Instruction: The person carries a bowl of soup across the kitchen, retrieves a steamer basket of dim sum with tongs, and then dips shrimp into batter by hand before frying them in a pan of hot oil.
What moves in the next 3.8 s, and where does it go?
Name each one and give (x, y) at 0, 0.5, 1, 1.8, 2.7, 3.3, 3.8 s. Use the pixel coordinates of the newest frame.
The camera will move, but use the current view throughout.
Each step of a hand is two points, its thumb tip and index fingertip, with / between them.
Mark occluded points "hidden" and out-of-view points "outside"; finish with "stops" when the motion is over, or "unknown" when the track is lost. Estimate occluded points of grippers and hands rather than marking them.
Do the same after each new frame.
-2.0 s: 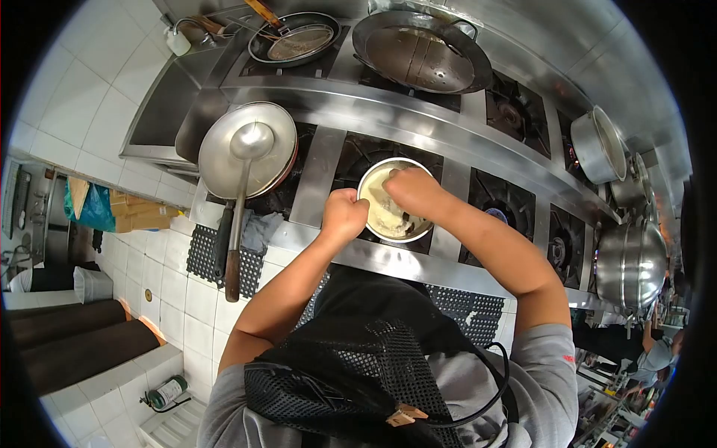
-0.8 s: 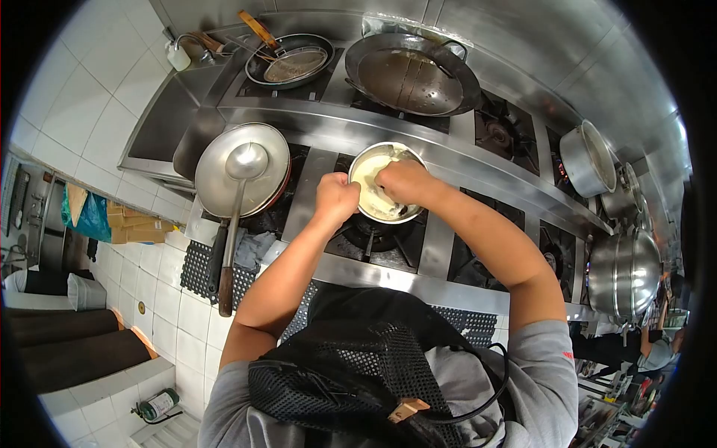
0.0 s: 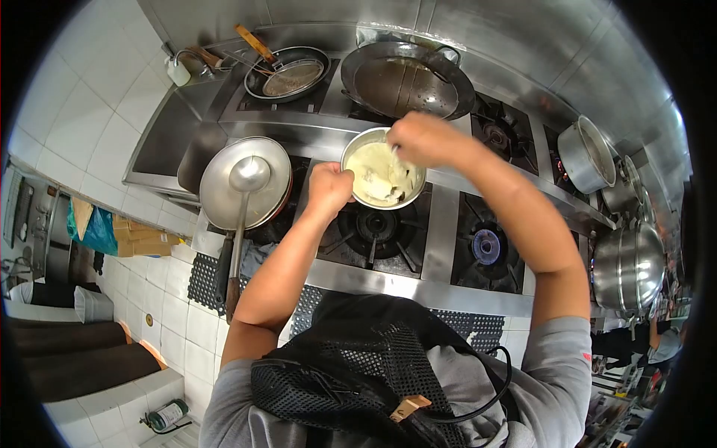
steel bowl of batter: (383, 169) (376, 165) (384, 124) (357, 170) (356, 188) (372, 191) (388, 233)
battered shrimp: (393, 165) (377, 156) (420, 46) (409, 84) (406, 93) (403, 108) (403, 108)
left hand: (349, 172)/(354, 175) (343, 169)/(346, 172) (352, 128)/(355, 130) (327, 178)/(332, 178) (326, 197)/(331, 197) (340, 196)/(344, 200) (355, 235)/(357, 240)
right hand: (405, 147)/(402, 144) (393, 149)/(390, 147) (433, 23)/(425, 17) (419, 68)/(419, 69) (427, 113)/(418, 114) (397, 179)/(384, 178) (400, 231)/(390, 233)

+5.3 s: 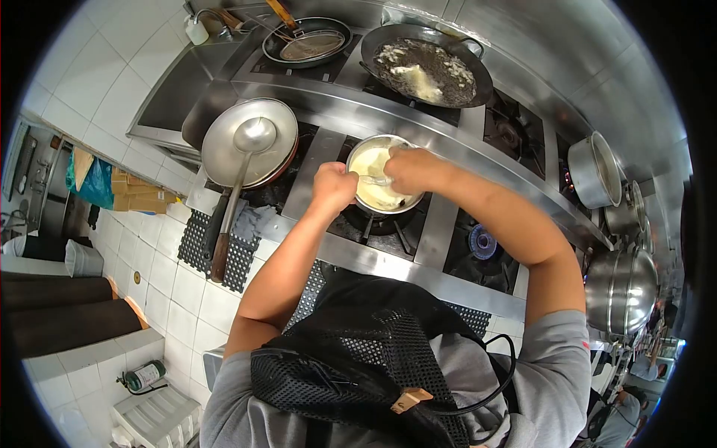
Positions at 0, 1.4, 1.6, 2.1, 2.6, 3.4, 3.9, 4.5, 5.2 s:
steel bowl of batter: (385, 175) (394, 188) (397, 190) (395, 185) (399, 178) (407, 164) (411, 137) (431, 94) (370, 121)
battered shrimp: (375, 181) (395, 215) (401, 220) (392, 209) (400, 170) (395, 179) (419, 124) (476, 22) (436, 54)
left hand: (353, 171)/(355, 178) (363, 181)/(362, 187) (366, 183)/(366, 189) (366, 180)/(367, 185) (367, 169)/(368, 175) (376, 154)/(377, 159) (377, 127)/(378, 133) (397, 85)/(398, 90) (337, 121)/(341, 124)
right hand: (397, 180)/(393, 171) (418, 207)/(396, 211) (420, 211)/(400, 220) (405, 201)/(402, 199) (411, 164)/(405, 160) (408, 173)/(406, 172) (446, 105)/(437, 106) outside (455, 38)/(448, 37)

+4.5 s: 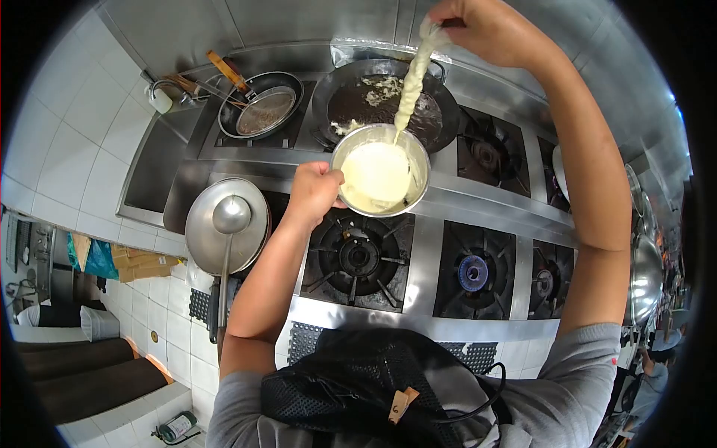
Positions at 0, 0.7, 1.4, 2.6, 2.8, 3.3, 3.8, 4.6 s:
steel bowl of batter: (381, 170) (327, 206) (339, 221) (355, 241) (356, 256) (360, 269) stops
battered shrimp: (413, 81) (391, 97) (397, 123) (396, 130) stops
left hand: (342, 171)/(347, 174) (295, 215)/(299, 216) (305, 229)/(310, 231) (323, 243)/(323, 251) (325, 256)/(325, 263) (326, 266)/(329, 274) stops
right hand: (451, 38)/(439, 34) (407, 76)/(399, 76) (421, 139)/(422, 139) (373, 239)/(370, 234) (380, 256)/(378, 252) (360, 277)/(357, 269) (370, 268)/(363, 259) (365, 277)/(357, 275)

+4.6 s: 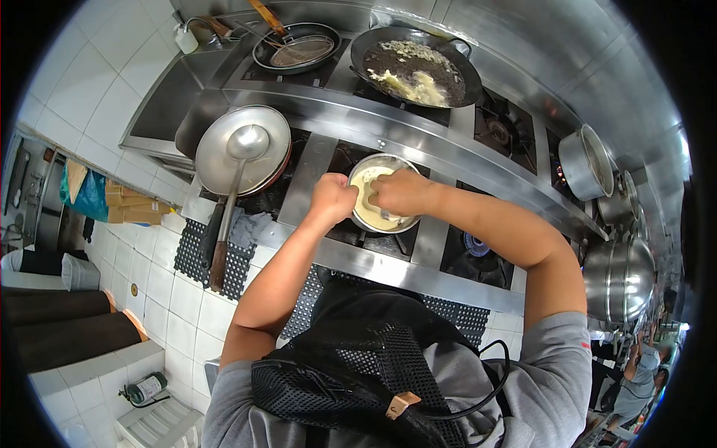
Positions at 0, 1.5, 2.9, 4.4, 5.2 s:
steel bowl of batter: (385, 194) (391, 160) (376, 106) (375, 135) (398, 179)
battered shrimp: (375, 202) (398, 157) (448, 41) (455, 80) (457, 83)
left hand: (351, 187)/(351, 195) (357, 151)/(357, 160) (345, 107)/(349, 108) (343, 136)/(346, 139) (362, 174)/(361, 183)
right hand: (389, 201)/(380, 199) (417, 140)/(407, 138) (461, 24)/(456, 22) (476, 83)/(476, 84) (404, 175)/(397, 172)

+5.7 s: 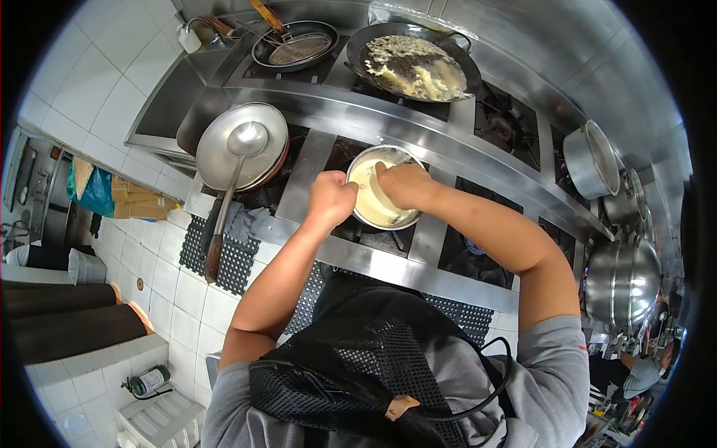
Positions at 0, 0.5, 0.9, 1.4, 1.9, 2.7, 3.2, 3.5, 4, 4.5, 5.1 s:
steel bowl of batter: (388, 188) (383, 189) (384, 191) (379, 188) (379, 189) (380, 182) (381, 176) (389, 169) (387, 173) (384, 157) (383, 145)
battered shrimp: hidden hidden hidden hidden (370, 185) (372, 183) (377, 164) (385, 159) (376, 174) (395, 119) (371, 144)
left hand: (351, 183)/(346, 193) (351, 185)/(347, 196) (351, 186)/(347, 197) (345, 183)/(343, 193) (343, 182)/(341, 193) (346, 176)/(343, 184) (347, 169)/(345, 178) (353, 162)/(354, 171) (353, 167)/(353, 174) (348, 149)/(346, 159) (346, 134)/(344, 143)
right hand: (396, 186)/(389, 171) (389, 195)/(387, 185) (400, 200)/(399, 199) (384, 183)/(375, 170) (381, 177)/(379, 172) (379, 181)/(371, 175) (386, 158)/(382, 152) (393, 155)/(385, 146) (382, 167)/(376, 164) (412, 104)/(407, 99) (382, 139)/(379, 139)

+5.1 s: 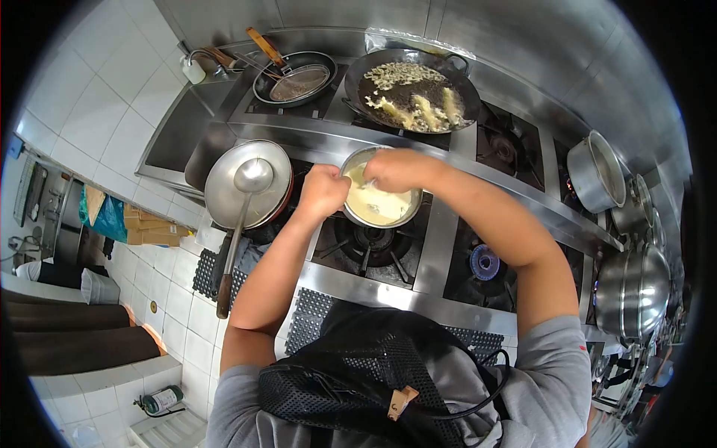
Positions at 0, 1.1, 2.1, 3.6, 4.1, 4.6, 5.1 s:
steel bowl of batter: (381, 187) (339, 143) (334, 178) (388, 214) (390, 229) (423, 266) (427, 267)
battered shrimp: (369, 187) (399, 68) (380, 82) (383, 87) (383, 87) hidden hidden
left hand: (344, 178)/(343, 187) (305, 146)/(305, 153) (303, 182)/(299, 189) (354, 209)/(351, 217) (358, 223)/(358, 231) (398, 268)/(397, 273) (390, 314)/(382, 316)
right hand: (379, 181)/(377, 180) (402, 45)/(400, 43) (371, 61)/(365, 59) (377, 231)/(372, 227) (389, 231)/(388, 228) (415, 273)/(415, 268) (421, 271)/(419, 267)

